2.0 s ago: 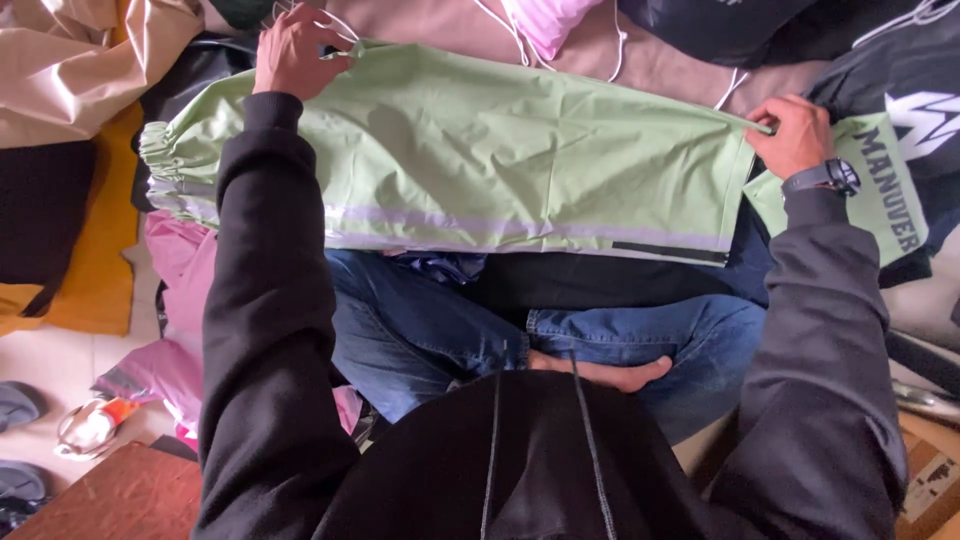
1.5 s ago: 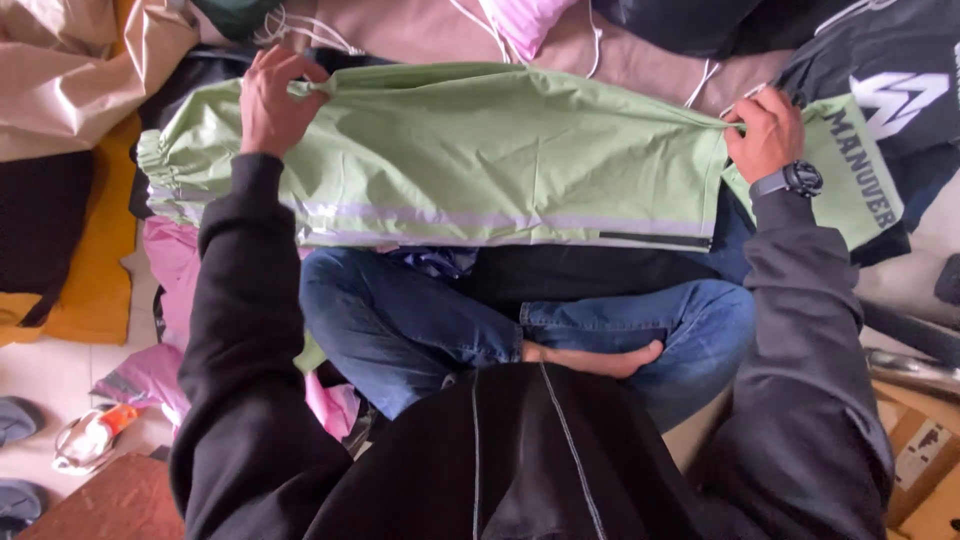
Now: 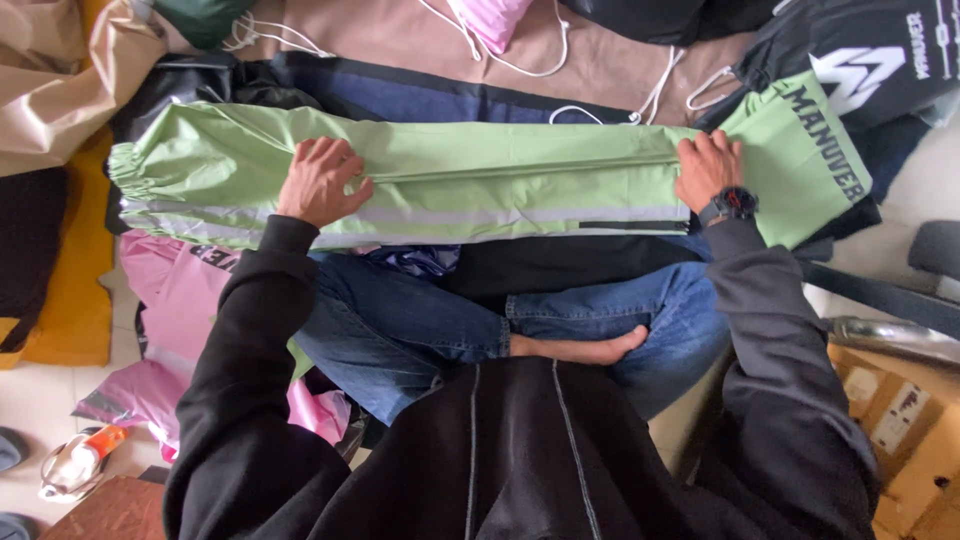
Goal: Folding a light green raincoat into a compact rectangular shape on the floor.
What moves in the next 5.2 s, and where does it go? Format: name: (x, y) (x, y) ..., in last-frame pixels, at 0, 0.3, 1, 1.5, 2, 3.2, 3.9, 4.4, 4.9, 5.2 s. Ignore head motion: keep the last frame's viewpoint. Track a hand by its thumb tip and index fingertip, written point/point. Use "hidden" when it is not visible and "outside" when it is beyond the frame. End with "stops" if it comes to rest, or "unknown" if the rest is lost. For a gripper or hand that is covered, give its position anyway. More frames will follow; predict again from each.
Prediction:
light green rain pants with reflective stripe: (420, 180) (417, 176) (444, 139) (422, 143) (436, 142) (435, 128) (440, 149) (434, 156) (446, 145) (445, 145)
left hand: (364, 173)/(353, 169) (356, 163)/(343, 161) (296, 125)/(259, 104) (203, 156)/(185, 132) (184, 169)/(150, 139) (373, 129)/(356, 76) (551, 149)/(557, 112) (558, 163)/(551, 114) stops
right hand: (682, 166)/(688, 154) (681, 135)/(685, 116) (721, 73)/(736, 58) (698, 71)/(715, 46) (702, 75)/(715, 48) (630, 99)/(648, 57) (700, 166)/(684, 193) (706, 174)/(703, 186) (723, 103)/(754, 95) (757, 98)/(776, 75)

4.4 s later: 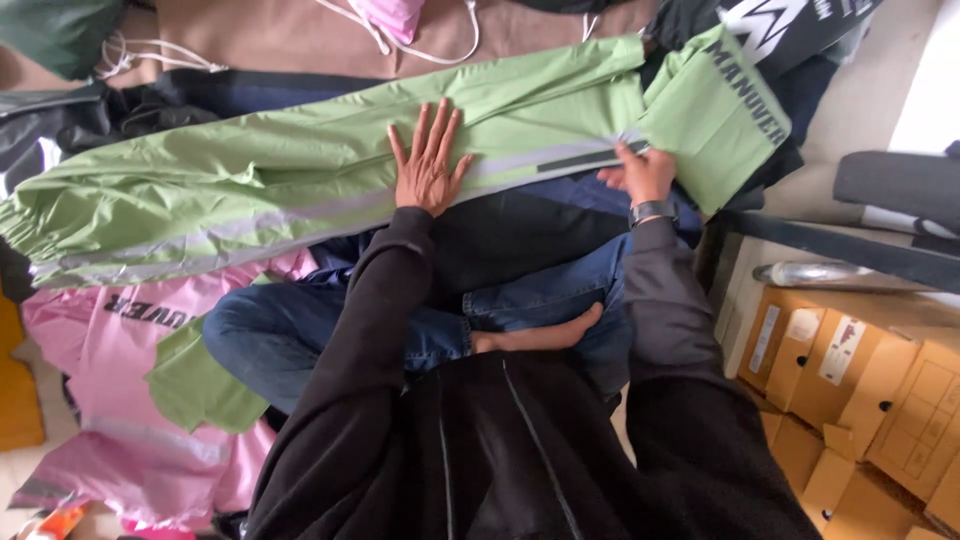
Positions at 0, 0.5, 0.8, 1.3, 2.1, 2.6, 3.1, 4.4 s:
light green rain pants with reflective stripe: (345, 168) (356, 154) (355, 155) (353, 156) (352, 155) (448, 164) (448, 174) (387, 180)
left hand: (473, 156)/(456, 107) (477, 156)/(460, 108) (475, 154)/(460, 106) (474, 153)/(458, 105) (474, 157)/(449, 109) (586, 183)/(561, 134) (573, 211)/(569, 169) (437, 241)/(438, 253)
right hand: (618, 144)/(619, 155) (623, 71)/(650, 59) (653, 61)/(666, 38) (611, 57)/(642, 56) (602, 29)/outside (764, 79)/(793, 58) (675, 142)/(700, 90) (455, 265)/(438, 224)

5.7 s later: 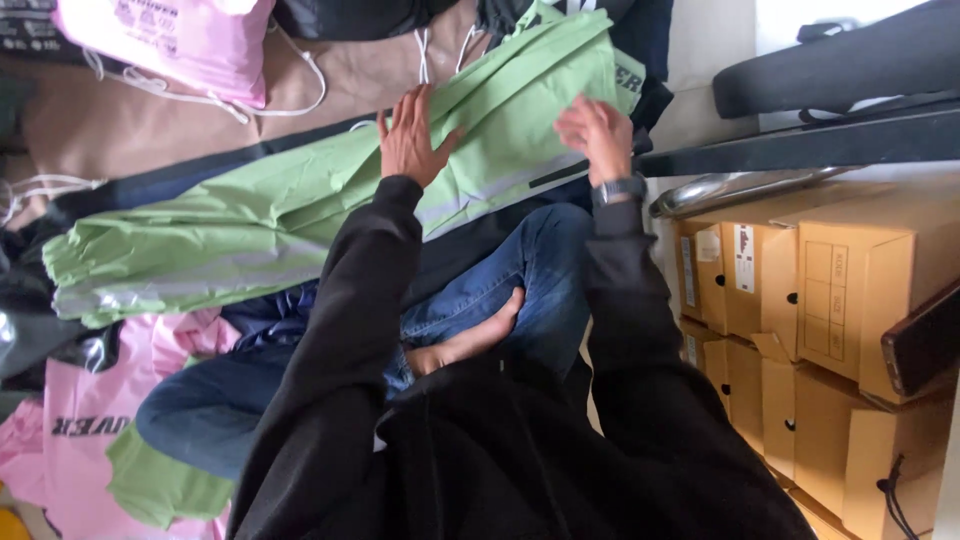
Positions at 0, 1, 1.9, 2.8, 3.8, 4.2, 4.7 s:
light green rain pants with reflective stripe: (338, 202) (345, 176) (361, 168) (357, 161) (368, 177) (304, 191) (297, 188)
left hand: (462, 130)/(426, 84) (532, 59)/(524, 35) (536, 86)/(533, 58) (464, 102)/(445, 57) (510, 203)/(471, 142) (512, 201)/(474, 144) (504, 224)/(471, 183)
right hand: (581, 101)/(576, 109) (579, 52)/(574, 55) (597, 46)/(598, 47) (603, 67)/(623, 54) (594, 65)/(616, 57) (397, 140)/(381, 75) (368, 136)/(362, 122)

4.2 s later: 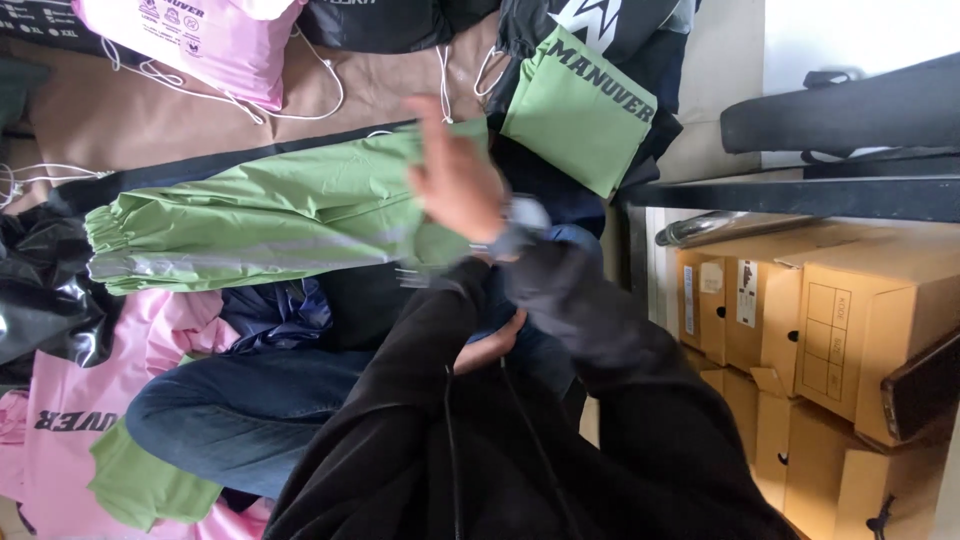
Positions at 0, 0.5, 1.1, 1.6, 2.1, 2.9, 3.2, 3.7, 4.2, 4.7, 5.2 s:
light green rain pants with reflective stripe: (322, 207) (314, 199) (316, 199) (317, 200) (312, 199) (309, 192) (315, 198) (309, 193) (308, 189) (310, 193) (310, 204)
left hand: (531, 225)/(498, 166) (520, 246)/(489, 202) (392, 235)/(417, 238) (366, 222)/(361, 231) (362, 231)/(359, 226) (421, 230)/(412, 198) (449, 241)/(448, 216) (434, 203)/(406, 155) (355, 259)/(330, 214) (175, 256)/(204, 278) (211, 288)/(191, 280)
right hand: (424, 166)/(415, 102) (392, 154)/(386, 139) (444, 118)/(459, 111) (417, 268)/(422, 208) (357, 260)/(367, 213) (429, 159)/(400, 168) (409, 197)/(418, 185) (448, 166)/(448, 142) (389, 223)/(404, 154) (392, 207)/(402, 152) (392, 198)/(397, 154)

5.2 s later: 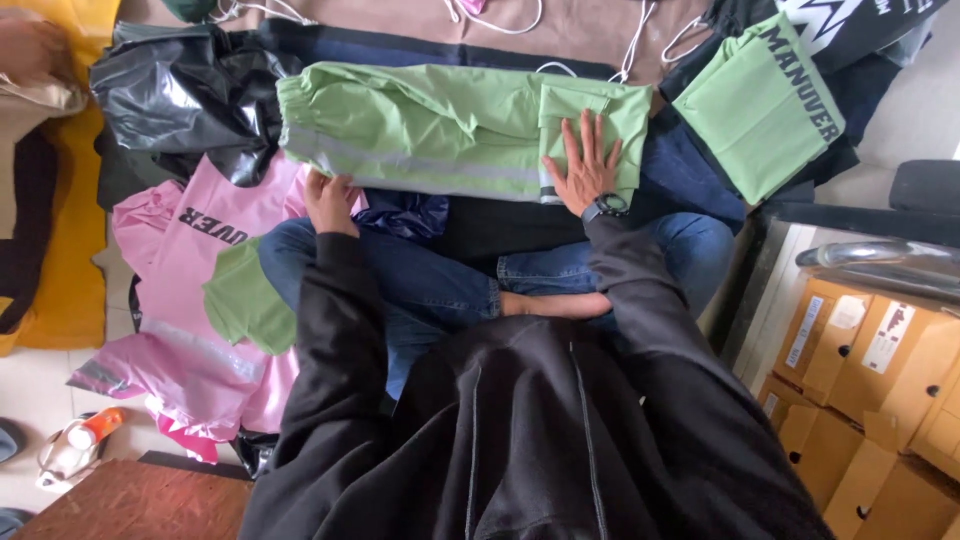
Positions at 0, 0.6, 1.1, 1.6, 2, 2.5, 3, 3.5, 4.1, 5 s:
light green rain pants with reflective stripe: (465, 132) (477, 123) (471, 116) (469, 111) (484, 95) (499, 85) (477, 80) (462, 76) (456, 79) (492, 81)
left hand: (346, 173)/(332, 159) (346, 81)/(287, 31) (333, 86)/(318, 40) (312, 73)/(286, 13) (334, 89)/(299, 50) (338, 42)/(312, 54) (310, 39)/(284, 25) (318, 20)/(280, 3) (311, 34)/(291, 9) (403, 34)/(395, 20)
right hand: (542, 155)/(564, 116) (444, 136)/(428, 86) (492, 70)/(489, 54) (627, 125)/(657, 108) (655, 89)/(683, 74) (440, 82)/(430, 28) (404, 74)/(386, 38) (384, 106)/(376, 52) (430, 108)/(443, 72) (471, 48)/(437, 55)

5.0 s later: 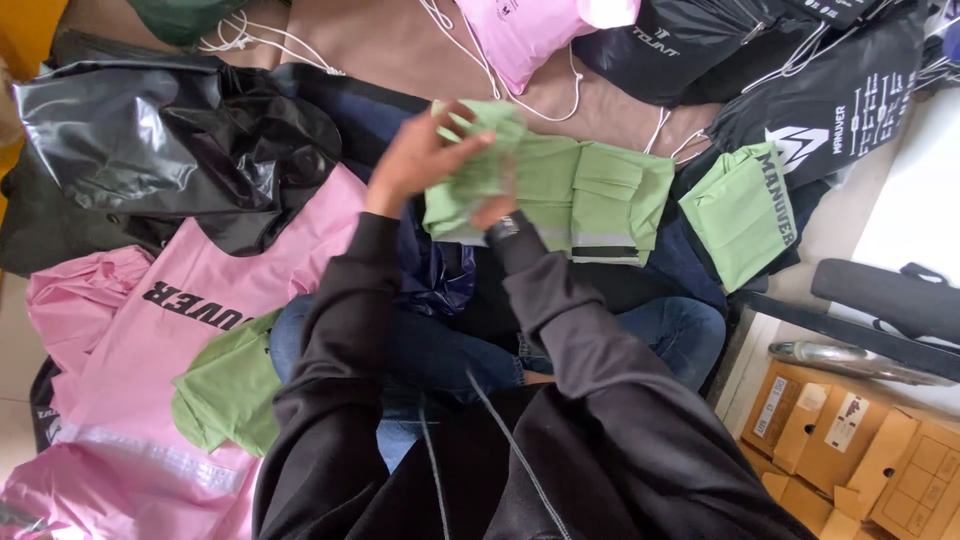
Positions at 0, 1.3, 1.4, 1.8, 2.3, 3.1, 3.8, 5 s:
light green rain pants with reflective stripe: (543, 187) (561, 198) (560, 197) (579, 207) (521, 183) (509, 195) stops
left hand: (484, 143)/(470, 123) (541, 209)/(555, 168) (540, 210)/(557, 169) (566, 230)/(594, 197) (460, 143)/(492, 150) (463, 209)/(450, 171) (449, 220)/(448, 213) (467, 243)/(448, 221)
right hand: (517, 147)/(469, 138) (654, 227)/(679, 227) (650, 226)/(672, 223) (662, 246)/(675, 227) (477, 220)/(488, 214) (554, 131)/(569, 146) (478, 229)/(480, 191) (534, 232)/(561, 216)

